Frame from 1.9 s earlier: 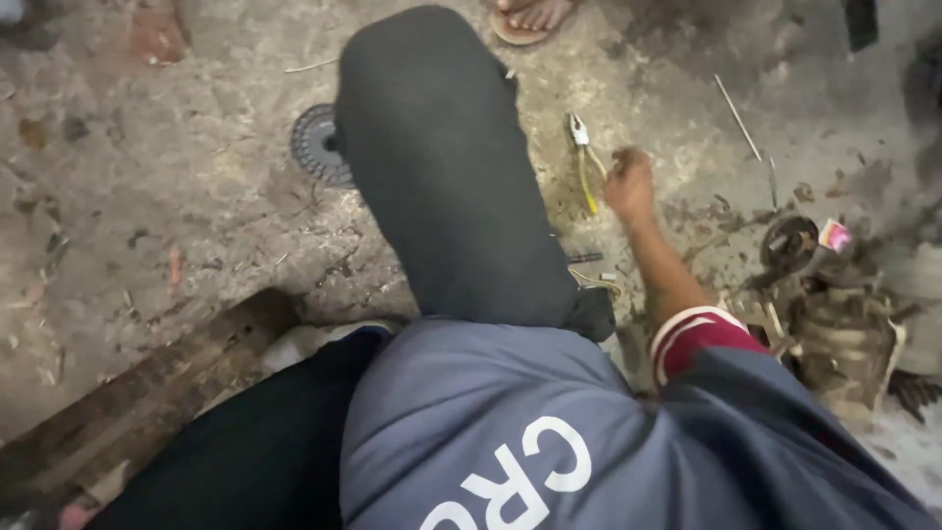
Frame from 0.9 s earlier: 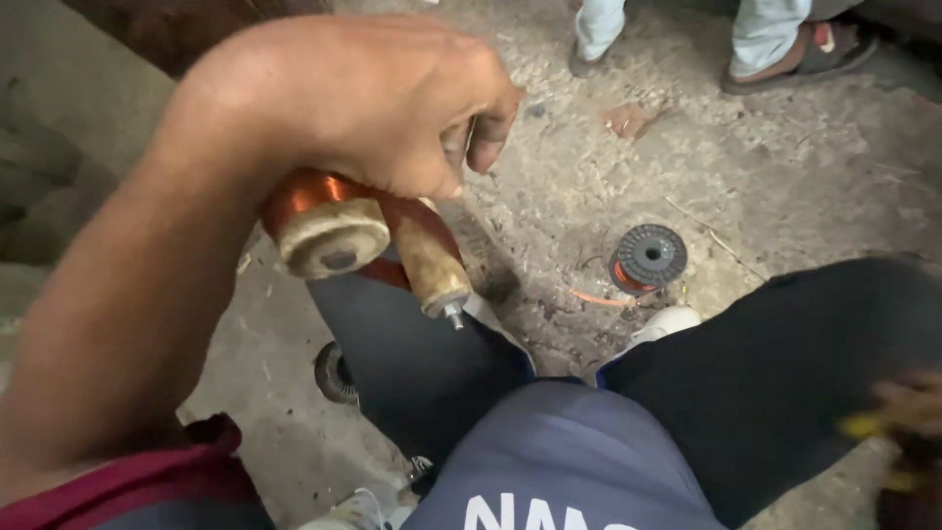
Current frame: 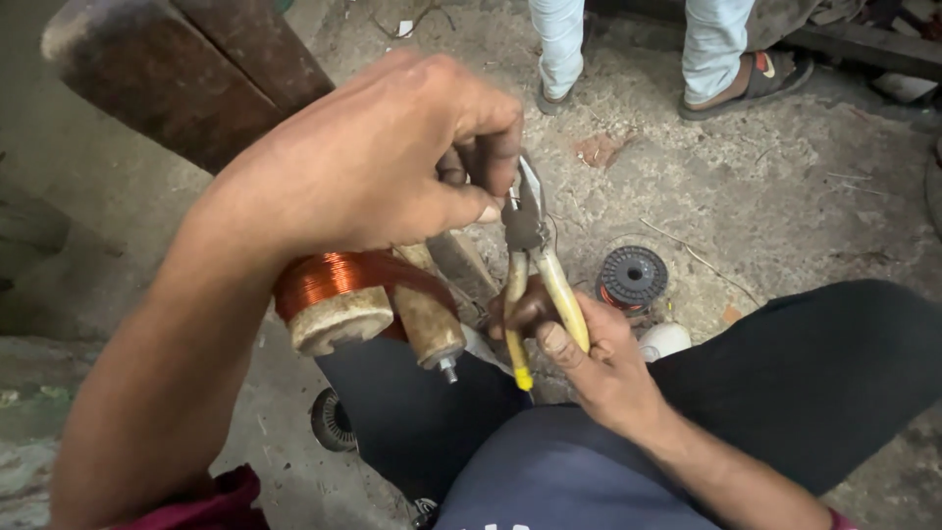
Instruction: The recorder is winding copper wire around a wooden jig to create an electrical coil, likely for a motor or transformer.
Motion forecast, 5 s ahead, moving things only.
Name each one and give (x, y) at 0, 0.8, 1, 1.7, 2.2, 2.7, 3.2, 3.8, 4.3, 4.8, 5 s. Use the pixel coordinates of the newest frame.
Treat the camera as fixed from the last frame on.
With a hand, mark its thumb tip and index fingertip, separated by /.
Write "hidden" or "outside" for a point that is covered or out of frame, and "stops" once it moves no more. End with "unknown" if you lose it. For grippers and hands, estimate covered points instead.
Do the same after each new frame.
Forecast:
yellow-handled pliers: (531, 265) (550, 301) (550, 328) (482, 378) stops
slotted wooden winding jig with pegs: (368, 236) (322, 267) (281, 288) (222, 346) (223, 302) (276, 306) (324, 300) (330, 299) (338, 288) (317, 286) (302, 292)
copper wire coil: (356, 283) (318, 312) (299, 297) (272, 360) (267, 284) (317, 316) (381, 317) (395, 320) (403, 304) (389, 304) (376, 311)
left hand: (483, 201)/(484, 180) (424, 203)/(438, 172) (405, 165)/(409, 104) (330, 109)/(230, 8) (270, 286)/(242, 203) (395, 87)/(313, 103) (468, 64)/(375, 104) (469, 64)/(387, 103) (441, 47)/(381, 97) (412, 38)/(361, 84) (401, 43)/(357, 90)
right hand: (545, 333)/(518, 320) (535, 303)/(552, 304) (526, 316)/(546, 309) (362, 247)/(340, 240) (333, 243)/(317, 222) (424, 239)/(423, 236) (456, 233)/(463, 219) (454, 241)/(438, 226) (472, 242)/(464, 223) (445, 241)/(441, 216) (421, 301)/(413, 235)

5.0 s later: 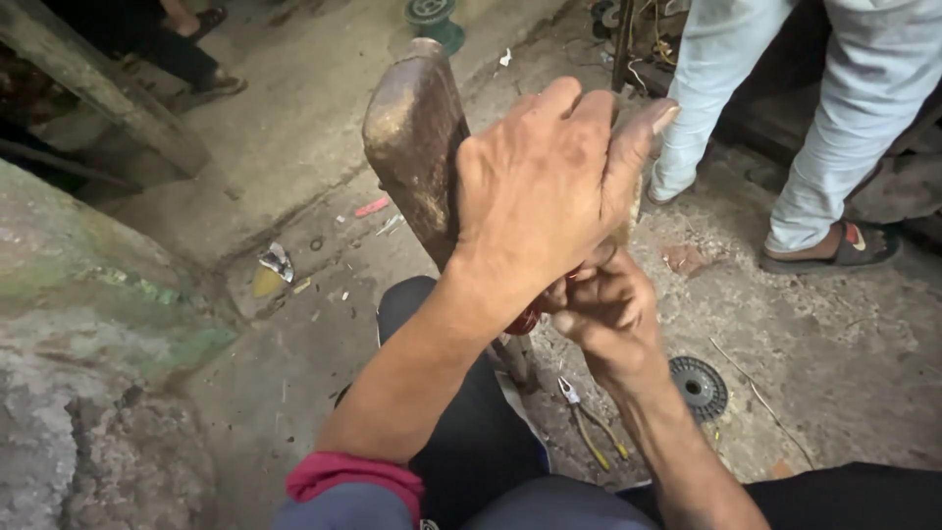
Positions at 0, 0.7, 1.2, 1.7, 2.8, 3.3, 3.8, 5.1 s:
slotted wooden winding jig with pegs: (478, 272) (489, 262) (499, 247) (505, 254) (451, 261) (450, 332) (448, 333) (462, 285)
copper wire coil: (530, 309) (551, 273) (549, 283) hidden (411, 339) (432, 395) (424, 301) (570, 385)
left hand: (664, 122)/(590, 142) (661, 70)/(595, 102) (675, 74)/(612, 102) (609, 264)/(555, 242) (379, 380)/(361, 307) (450, 400)/(412, 310) (448, 297)/(403, 276) (419, 346)/(463, 256)
right hand: (566, 315)/(568, 262) (596, 275)/(603, 238) (587, 245)/(565, 247) (570, 372)/(585, 277) (492, 431)/(522, 399) (524, 447)/(497, 390) (518, 468)/(491, 413) (467, 445)/(464, 422)

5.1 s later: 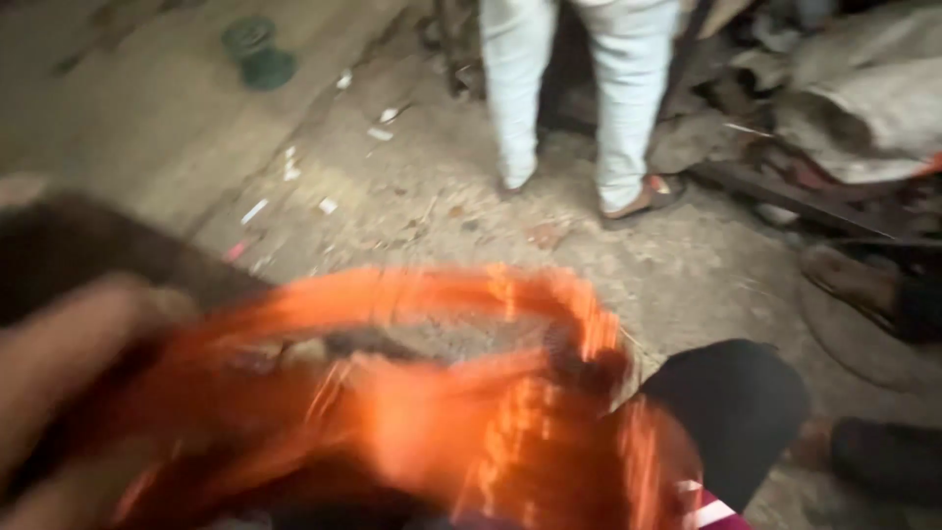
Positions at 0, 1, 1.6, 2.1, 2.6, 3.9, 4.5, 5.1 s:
copper wire coil: (412, 383) (438, 250) (433, 221) (434, 215) (447, 214) (465, 194) (448, 175) (445, 153)
left hand: (201, 399)/(238, 285) (413, 209)/(415, 200) (458, 131)/(426, 123) (470, 111)/(441, 113) (486, 115)/(477, 128) (485, 112)/(468, 101) (471, 10)/(515, 34) outside/(499, 15)
right hand: (327, 475)/(324, 451) (480, 272)/(472, 250) (467, 278)/(463, 243) (462, 272)/(458, 257) (477, 278)/(475, 265) (495, 259)/(486, 235) (471, 242)/(454, 218) (478, 233)/(463, 211)

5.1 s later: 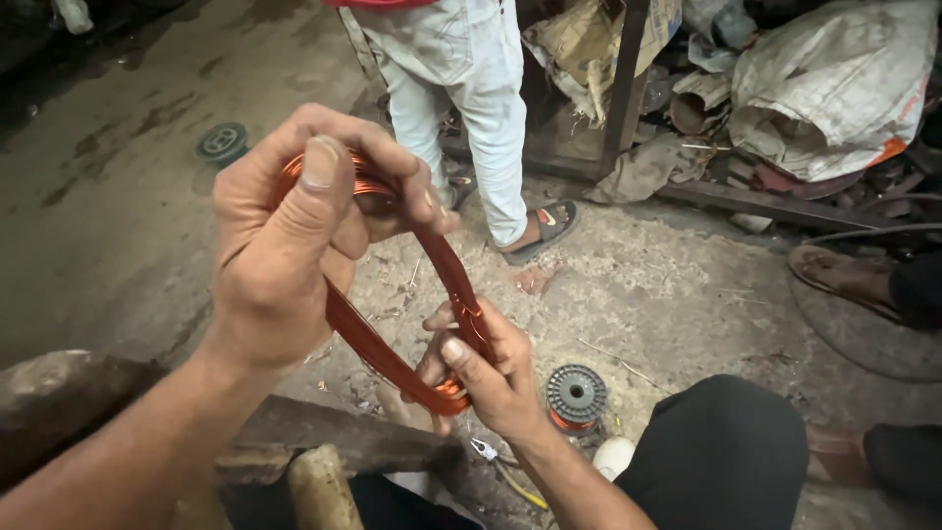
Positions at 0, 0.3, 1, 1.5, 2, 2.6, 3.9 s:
slotted wooden winding jig with pegs: (294, 449) (294, 449) (294, 449) (294, 449) (294, 449) (294, 449) (342, 391)
copper wire coil: (390, 287) (397, 293) (421, 290) (415, 294) (427, 294) (431, 264) hidden
left hand: (327, 155)/(395, 182) (350, 166)/(399, 181) (373, 201)/(382, 182) (374, 239)/(379, 203) (386, 236)/(395, 212) (387, 218)/(380, 195) (491, 428)/(440, 421)
right hand: (451, 343)/(435, 321) (456, 339)/(430, 325) (487, 339)/(453, 328) (470, 358)/(457, 328) (451, 373)/(465, 331) (476, 319)/(468, 311) (527, 247)/(478, 253)

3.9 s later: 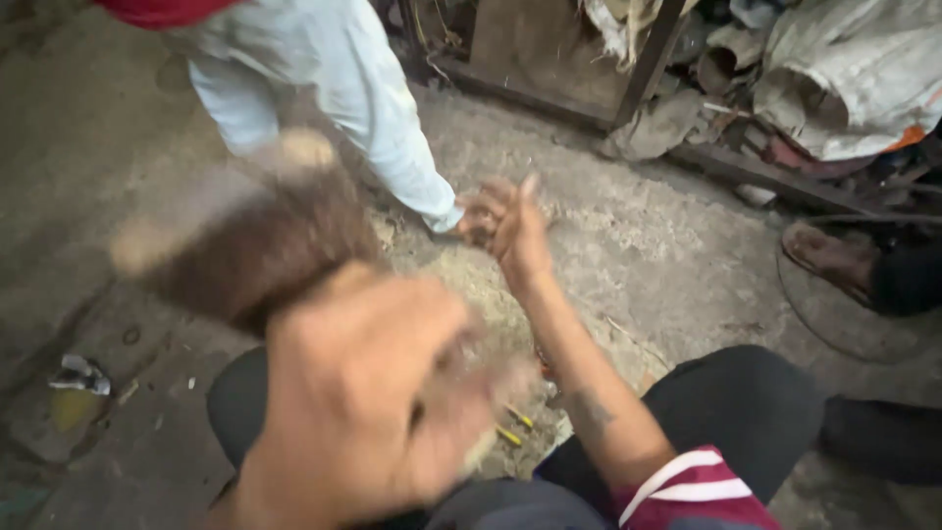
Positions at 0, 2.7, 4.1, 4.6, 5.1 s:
slotted wooden winding jig with pegs: (339, 309) (367, 346) (475, 388) (469, 381) (514, 382)
left hand: (526, 360)/(460, 348) (123, 524)/(22, 491) (360, 369)/(303, 341) (359, 371)/(304, 342) (349, 384)/(300, 348)
right hand: (535, 177)/(479, 179) (654, 296)/(621, 210) (491, 439)/(488, 423) (479, 401)/(470, 376) (520, 458)/(510, 418)

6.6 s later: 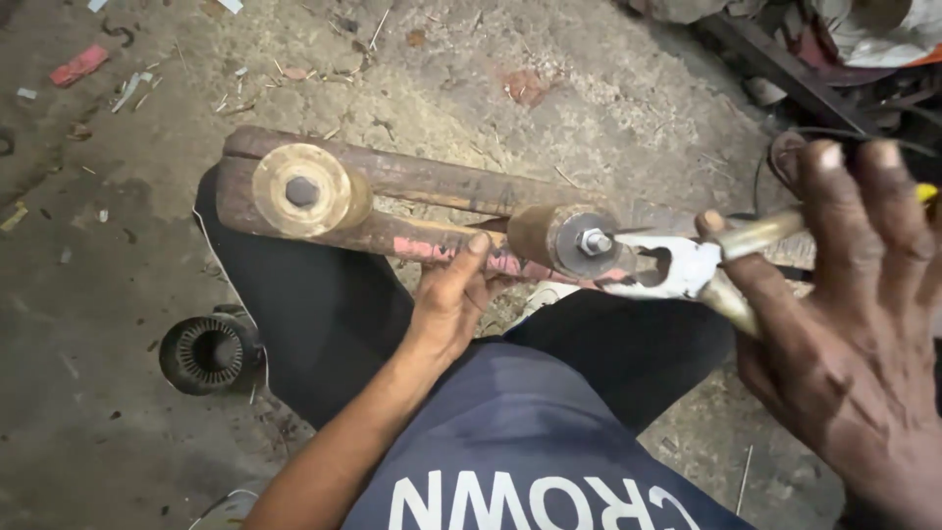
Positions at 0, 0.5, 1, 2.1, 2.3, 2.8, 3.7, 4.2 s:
yellow-handled pliers: (729, 258) (706, 269) (706, 259) (696, 261) (701, 281) (727, 299) stops
slotted wooden winding jig with pegs: (537, 228) (545, 238) (540, 239) (548, 237) (548, 240) (555, 253) (534, 236) (546, 244)
left hand: (480, 239)/(500, 225) (502, 250)/(509, 247) (498, 249)/(502, 246) (461, 234)/(494, 228) (463, 232)/(506, 226) (462, 237)/(503, 232) (454, 234)/(496, 220) (470, 246)/(490, 216)
right hand: (745, 305)/(723, 245) (772, 287)/(742, 242) (739, 295)/(724, 250) (693, 296)/(737, 259) (648, 334)/(673, 256) (605, 286)/(594, 267) (502, 297)/(534, 217) (507, 294)/(535, 231)

